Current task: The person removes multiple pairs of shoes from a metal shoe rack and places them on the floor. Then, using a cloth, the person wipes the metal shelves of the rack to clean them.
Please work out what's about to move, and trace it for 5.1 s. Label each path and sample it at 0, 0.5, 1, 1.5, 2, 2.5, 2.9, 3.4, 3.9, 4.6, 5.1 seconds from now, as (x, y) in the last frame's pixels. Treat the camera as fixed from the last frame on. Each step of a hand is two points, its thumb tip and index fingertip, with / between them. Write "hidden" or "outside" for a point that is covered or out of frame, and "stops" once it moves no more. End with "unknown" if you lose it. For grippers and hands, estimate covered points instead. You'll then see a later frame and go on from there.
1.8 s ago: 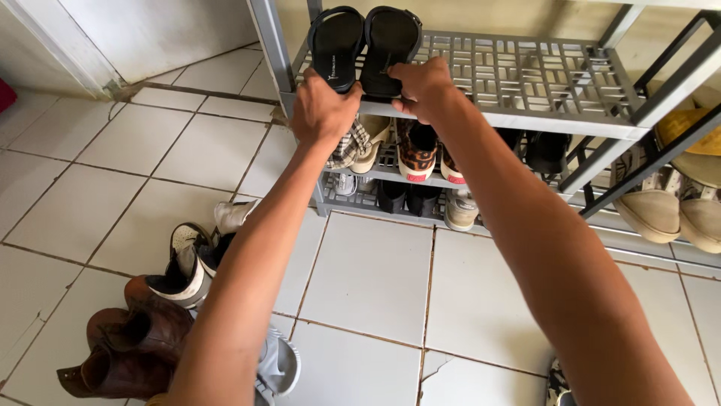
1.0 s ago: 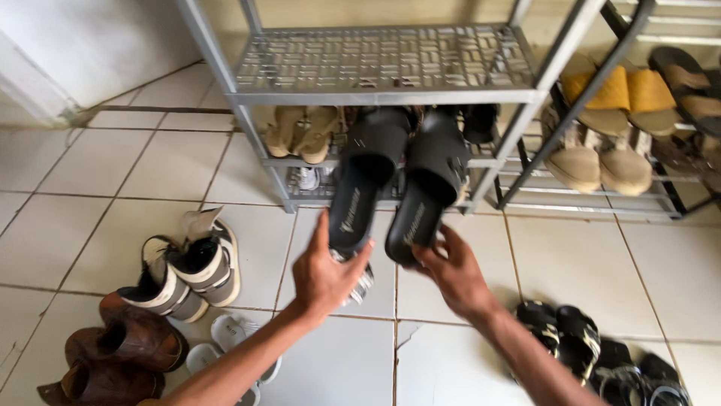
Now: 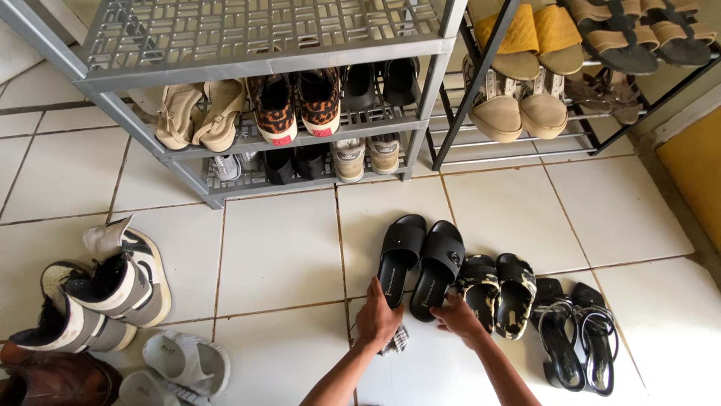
black slide sandal: (399, 257) (408, 254) (458, 258) (523, 233) stops
black slide sandal: (437, 268) (446, 268) (499, 268) (511, 246) (548, 230) stops
small black clog with yellow charm: (359, 86) (359, 86) (359, 86) (359, 86) (365, 88) (363, 88) (341, 118) (388, 223) (410, 244) (432, 237) (465, 235)
small black clog with orange charm: (400, 81) (400, 81) (400, 81) (400, 81) (403, 83) (400, 83) (384, 107) (427, 217) (444, 242) (464, 231) (499, 232)
checkered cloth: (395, 339) (406, 339) (466, 339) (430, 288) (391, 252) (348, 214) (311, 180) (362, 265) (401, 310) (431, 296) (457, 295)
left hand: (401, 303)/(374, 277) (419, 302)/(386, 273) (475, 305)/(438, 275) (441, 248)/(428, 243) (377, 121)/(371, 100) (373, 114)/(370, 106) (354, 163)/(354, 147) (402, 261)/(398, 254) (426, 278)/(418, 268) (438, 260)/(413, 239) (470, 264)/(448, 236)
right hand: (433, 306)/(435, 298) (464, 295)/(470, 294) (502, 301)/(525, 287) (491, 256)/(517, 238) (392, 112)/(400, 95) (395, 107)/(395, 101) (387, 152)/(390, 141) (421, 256)/(426, 245) (445, 276)/(449, 265) (452, 258)/(462, 247) (489, 256)/(497, 247)

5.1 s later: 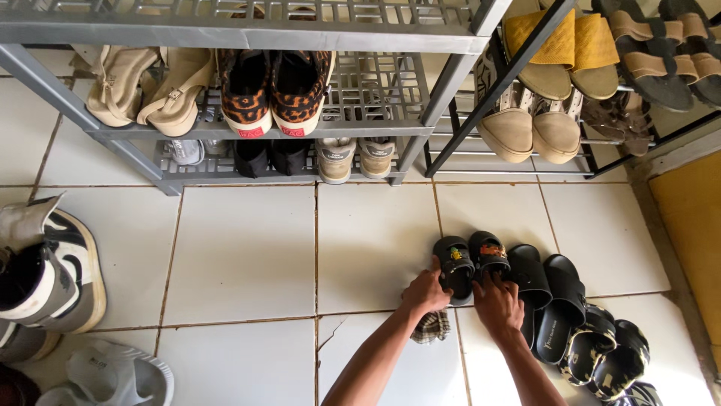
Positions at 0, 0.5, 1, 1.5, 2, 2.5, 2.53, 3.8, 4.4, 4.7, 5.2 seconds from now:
small black clog with yellow charm: (454, 266) (462, 250) stops
small black clog with orange charm: (489, 257) (502, 241) stops
leopard print sneaker: (246, 92) (246, 92) (212, 48) (256, 199) (399, 364) (430, 371) (431, 371) (491, 390) stops
leopard print sneaker: (299, 91) (299, 91) (263, 46) (349, 173) (454, 342) (477, 354) (478, 352) hidden (552, 354) stops
beige pointed slingback shoe: (117, 86) (117, 86) (117, 86) (117, 86) (117, 86) (117, 86) (117, 86) (76, 18) (131, 73) (272, 216) (344, 291)
beige pointed slingback shoe: (176, 91) (176, 91) (176, 91) (176, 91) (176, 91) (176, 91) (176, 91) (116, 24) (182, 84) (317, 237) (382, 304)
checkered cloth: (430, 326) (309, 224) (236, 160) (282, 366) outside outside outside (117, 115) (151, 222) (263, 361) outside
left hand: (451, 293)/(432, 254) (317, 173)/(298, 136) (225, 103)/(223, 75) (311, 286)/(297, 287) outside outside outside (79, 53)/(74, 51) (150, 133)/(100, 117) (279, 291)/(241, 268) (350, 353)/(324, 329)
right hand: (473, 285)/(484, 274) (350, 162)/(360, 139) (270, 97)/(283, 75) (366, 273)/(380, 265) (453, 389)/(458, 373) outside/(486, 382) outside/(486, 383) (113, 40)/(150, 49) (205, 119)/(221, 101) (321, 283)/(338, 252) (379, 331)/(386, 317)

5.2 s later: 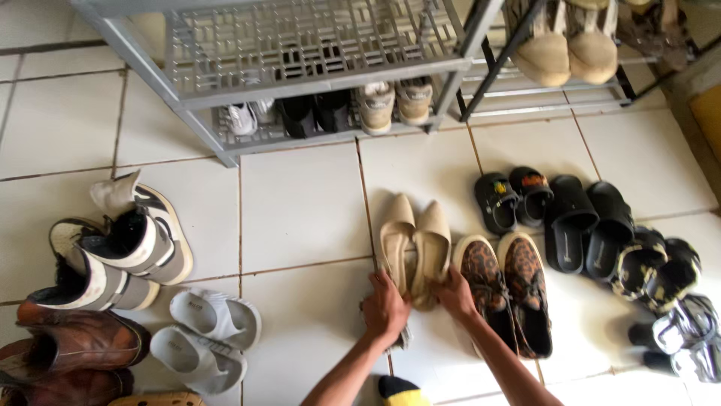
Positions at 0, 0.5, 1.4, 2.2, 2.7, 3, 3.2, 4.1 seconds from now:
beige pointed slingback shoe: (397, 242) (449, 261) stops
beige pointed slingback shoe: (430, 253) (486, 274) (485, 257) stops
beige lace-up running sneaker: (376, 107) (376, 107) (376, 107) (372, 100) (374, 124) (383, 185) (383, 190) (394, 184)
beige lace-up running sneaker: (415, 100) (415, 100) (415, 100) (406, 100) (414, 121) (421, 178) (421, 187) (432, 181)
checkered cloth: (397, 336) (433, 346) (378, 171) (369, 149) (349, 185) (352, 247) (348, 249) (384, 267)
left hand: (408, 292)/(384, 274) (452, 314)/(439, 292) (390, 137)/(375, 100) (372, 113)/(374, 91) (380, 166)/(380, 148) (384, 229)/(385, 222) (382, 235)/(382, 214) (405, 228)/(401, 214)
right hand: (429, 281)/(433, 269) (487, 305)/(487, 291) (406, 129)/(417, 113) (404, 103)/(408, 78) (411, 154)/(421, 146) (419, 215)/(428, 211) (416, 228)/(426, 220) (419, 219)/(434, 217)

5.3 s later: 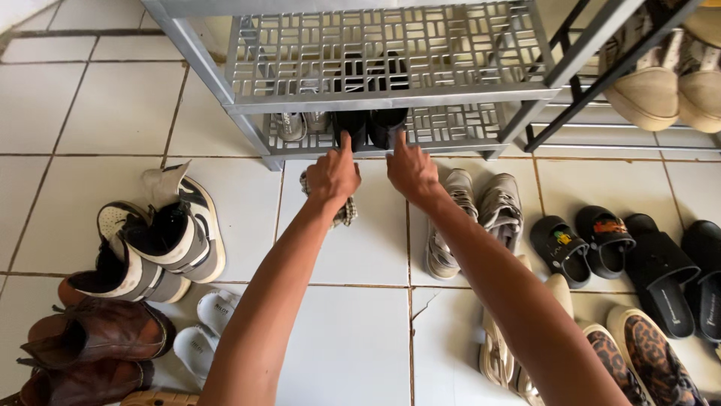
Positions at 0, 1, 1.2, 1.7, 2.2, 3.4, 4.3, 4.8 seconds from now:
black pointed flat shoe: (350, 124) (349, 134) (347, 152) (350, 233) (360, 243) (358, 230) stops
black pointed flat shoe: (388, 122) (388, 131) (388, 149) (392, 234) (402, 240) (400, 228) stops
small grey child's sneaker: (290, 125) (290, 125) (290, 125) (290, 125) (290, 125) (288, 121) (248, 231) (245, 248)
small grey child's sneaker: (317, 121) (317, 121) (317, 121) (317, 121) (317, 121) (316, 117) (290, 218) (290, 228)
checkered cloth: (340, 210) (346, 209) (335, 235) (327, 316) (334, 329) (291, 173) (256, 318) (250, 329)
left hand: (348, 170)/(341, 131) (360, 177)/(357, 158) (358, 215)/(356, 192) (355, 296)/(359, 289) (376, 305)/(371, 299) (285, 131)/(284, 123) (268, 257)/(260, 251) (258, 277)/(256, 264)
right hand: (387, 158)/(403, 132) (385, 161)/(391, 157) (391, 195)/(395, 194) (393, 290)/(400, 287) (396, 301)/(405, 290) (314, 121)/(319, 110) (297, 256)/(303, 241) (300, 260)/(301, 243)

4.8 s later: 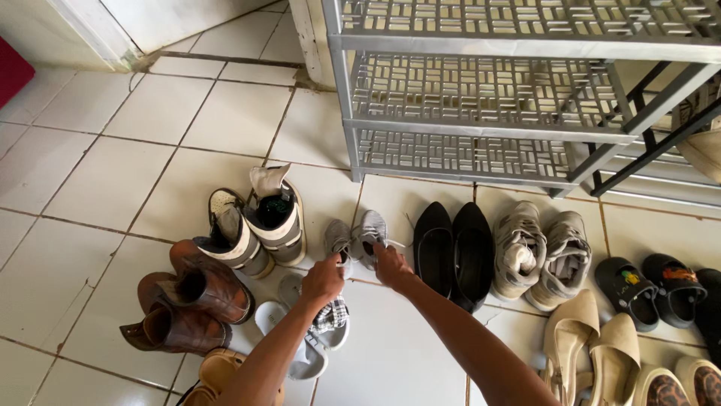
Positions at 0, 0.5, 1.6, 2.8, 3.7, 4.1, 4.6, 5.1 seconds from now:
small grey child's sneaker: (337, 242) (338, 227) stops
small grey child's sneaker: (370, 236) hidden (377, 217) stops
checkered cloth: (329, 315) (375, 271) (690, 197) outside outside outside outside outside
left hand: (343, 269)/(341, 260) (411, 237)/(402, 223) outside/(710, 148) outside outside outside outside outside
right hand: (374, 265)/(376, 250) (424, 248)/(428, 230) outside outside outside outside outside outside

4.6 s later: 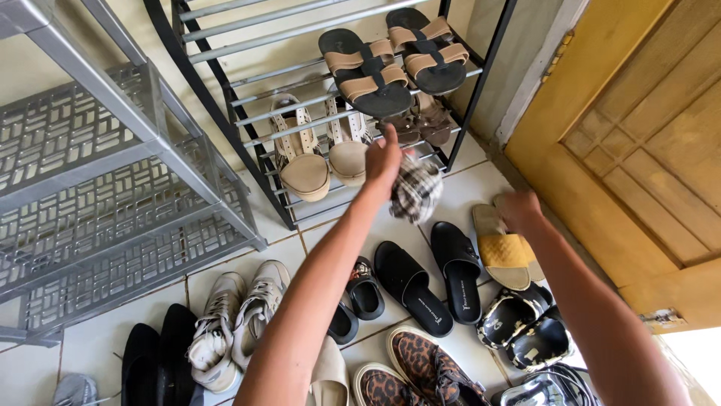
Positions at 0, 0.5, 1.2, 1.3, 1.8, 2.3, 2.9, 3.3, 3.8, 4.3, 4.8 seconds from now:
black sandal with tan straps: (364, 72) (367, 71) (421, 130) (444, 158) (494, 204) (500, 220) (498, 213) stops
black sandal with tan straps: (427, 51) (430, 45) (485, 120) (509, 150) (538, 207) (545, 215) stops
cream laceless canvas sneaker: (297, 149) (297, 149) (297, 149) (297, 149) (297, 149) (297, 149) (297, 149) (286, 133) (326, 170) (409, 245) (407, 228)
cream laceless canvas sneaker: (349, 144) (349, 144) (349, 144) (349, 144) (349, 144) (349, 144) (349, 144) (337, 118) (378, 154) (457, 231) (452, 215)
checkered cloth: (416, 188) (408, 158) (457, 265) (473, 289) (504, 287) (502, 299) (361, 219) (344, 209) (386, 277) (454, 341) (450, 310)
left hand: (387, 123)/(399, 148) (380, 104)/(389, 116) (433, 203)/(440, 209) (450, 227)/(456, 233) (492, 241)/(498, 243) (501, 245)/(501, 259) (327, 171)/(312, 192) (309, 169)/(315, 179) (350, 224)/(353, 226) (422, 284)/(422, 294) (421, 257)/(427, 274)
right hand: (502, 195)/(506, 199) (447, 78)/(437, 89) (521, 172)/(507, 169) (544, 203)/(529, 201) (560, 240)/(548, 238) (557, 242)/(558, 257) (391, 160)/(409, 166) (359, 153)/(360, 153) (413, 203)/(407, 191) (487, 268)/(478, 266) (480, 243)/(476, 248)

